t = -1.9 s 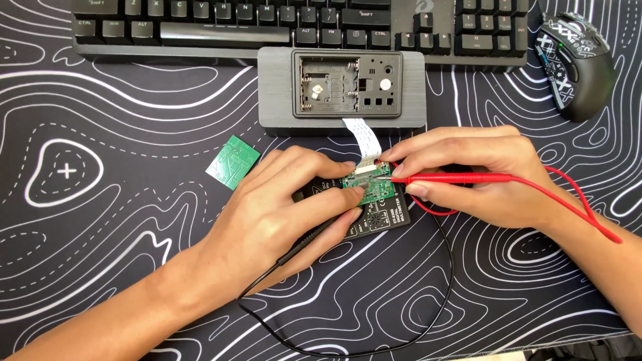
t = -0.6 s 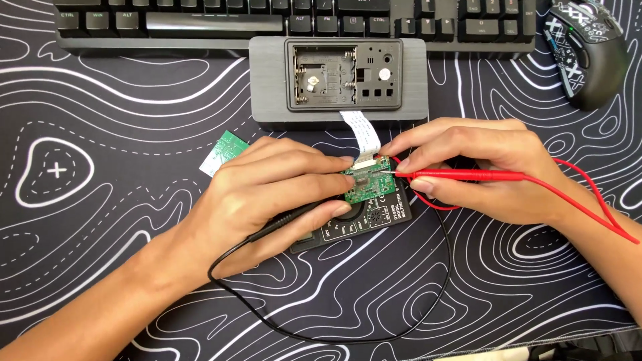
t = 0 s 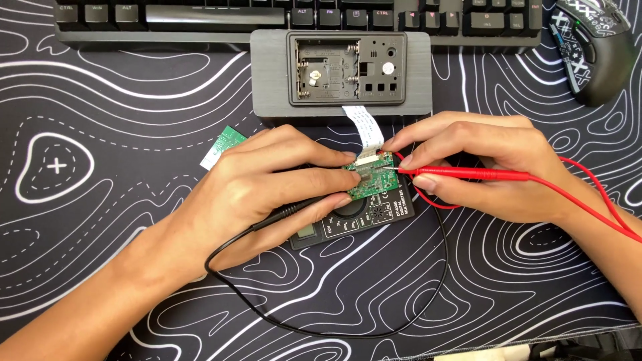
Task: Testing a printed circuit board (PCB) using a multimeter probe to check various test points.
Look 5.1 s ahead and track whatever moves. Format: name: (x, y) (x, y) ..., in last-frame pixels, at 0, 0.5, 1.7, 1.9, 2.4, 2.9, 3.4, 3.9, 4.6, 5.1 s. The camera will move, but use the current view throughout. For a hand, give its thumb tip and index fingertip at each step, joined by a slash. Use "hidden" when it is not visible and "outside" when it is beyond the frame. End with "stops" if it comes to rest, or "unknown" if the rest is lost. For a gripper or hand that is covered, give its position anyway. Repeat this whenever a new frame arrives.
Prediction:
red multimeter probe: (467, 173) (467, 179) (463, 188) (463, 188) (462, 188) (464, 185) stops
black multimeter probe: (295, 208) (294, 206) (312, 202) (312, 204) (303, 200) (292, 194) (293, 188) (291, 188) (301, 191) (291, 193)
left hand: (344, 202)/(358, 180) (342, 194)/(357, 173) (366, 191)/(373, 166) (363, 182)/(371, 166) (353, 185)/(364, 168) (344, 190)/(357, 170) (349, 185)/(357, 169) (353, 192)/(358, 173) (356, 186)/(364, 177) (347, 187)/(357, 175)

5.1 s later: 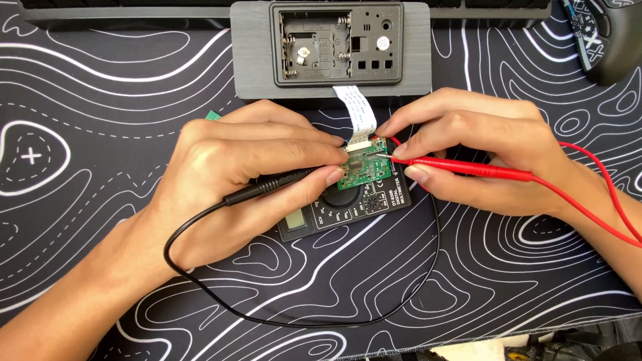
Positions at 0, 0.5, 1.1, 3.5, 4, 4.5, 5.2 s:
red multimeter probe: (465, 167) (468, 166) (468, 168) hidden (472, 166) (458, 161) (453, 161)
black multimeter probe: (278, 183) (273, 183) (269, 187) (291, 187) (293, 188) (290, 190) (288, 191)
left hand: (339, 176)/(350, 162) (334, 177)/(346, 164) (330, 185)/(348, 164) (343, 186)/(353, 162) stops

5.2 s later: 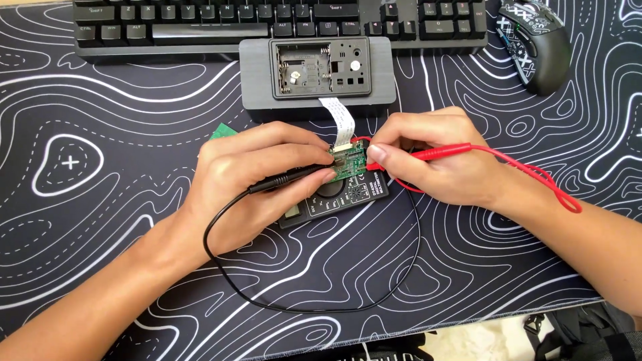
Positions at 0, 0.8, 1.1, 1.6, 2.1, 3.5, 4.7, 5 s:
right hand: (371, 150)/(376, 161) (375, 147)/(377, 160) (375, 147)/(377, 160) (376, 148)/(376, 159) (371, 129)/(376, 151) (372, 144)/(370, 155) (377, 151)/(368, 155) (378, 151)/(368, 154)

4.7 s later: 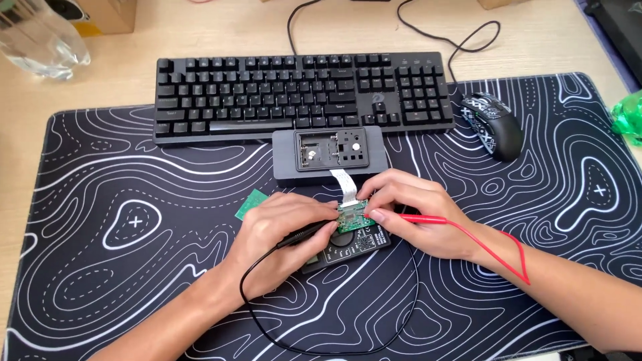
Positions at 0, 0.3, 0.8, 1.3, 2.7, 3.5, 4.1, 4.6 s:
black multimeter probe: (303, 233) (303, 237) (311, 244) (310, 240) (304, 242) (304, 236) stops
right hand: (374, 212)/(367, 215) (375, 212)/(367, 214) (373, 211)/(368, 214) (374, 212)/(367, 215) (374, 215)/(370, 213) (375, 218)/(373, 214) (377, 211)/(377, 214) (380, 215)/(380, 213)

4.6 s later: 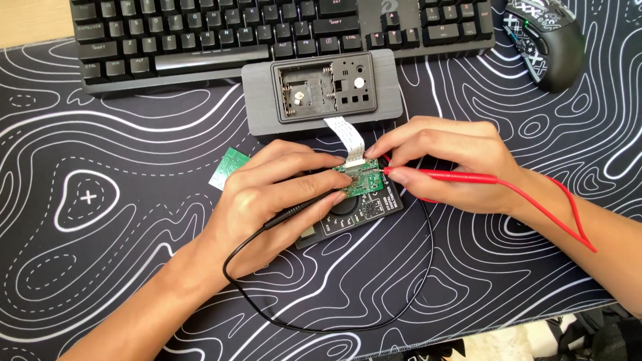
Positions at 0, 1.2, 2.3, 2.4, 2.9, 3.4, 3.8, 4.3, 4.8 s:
right hand: (391, 174)/(392, 170) (389, 177)/(381, 170) (394, 176)/(391, 170) (394, 179)/(389, 170) (392, 185)/(383, 171) (393, 186)/(386, 172) (388, 185)/(380, 164) (388, 177)/(380, 168) (390, 173)/(388, 169)

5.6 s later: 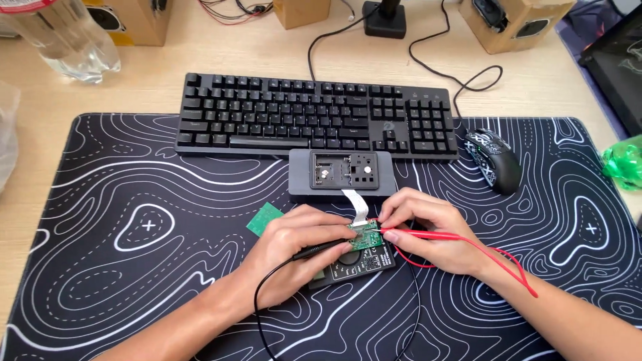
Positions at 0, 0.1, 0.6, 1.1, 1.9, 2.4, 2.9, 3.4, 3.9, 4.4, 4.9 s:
red multimeter probe: (421, 234) (419, 234) (423, 229) (424, 231) (427, 226) (428, 217) (419, 209) (411, 209) stops
right hand: (386, 236)/(388, 234) (385, 239)/(384, 233) (387, 234)/(383, 230) (387, 233)/(387, 233) (391, 228)/(394, 232) (391, 224)/(393, 228) (393, 220)/(393, 217) (387, 220)/(383, 216) (391, 216)/(388, 214) stops

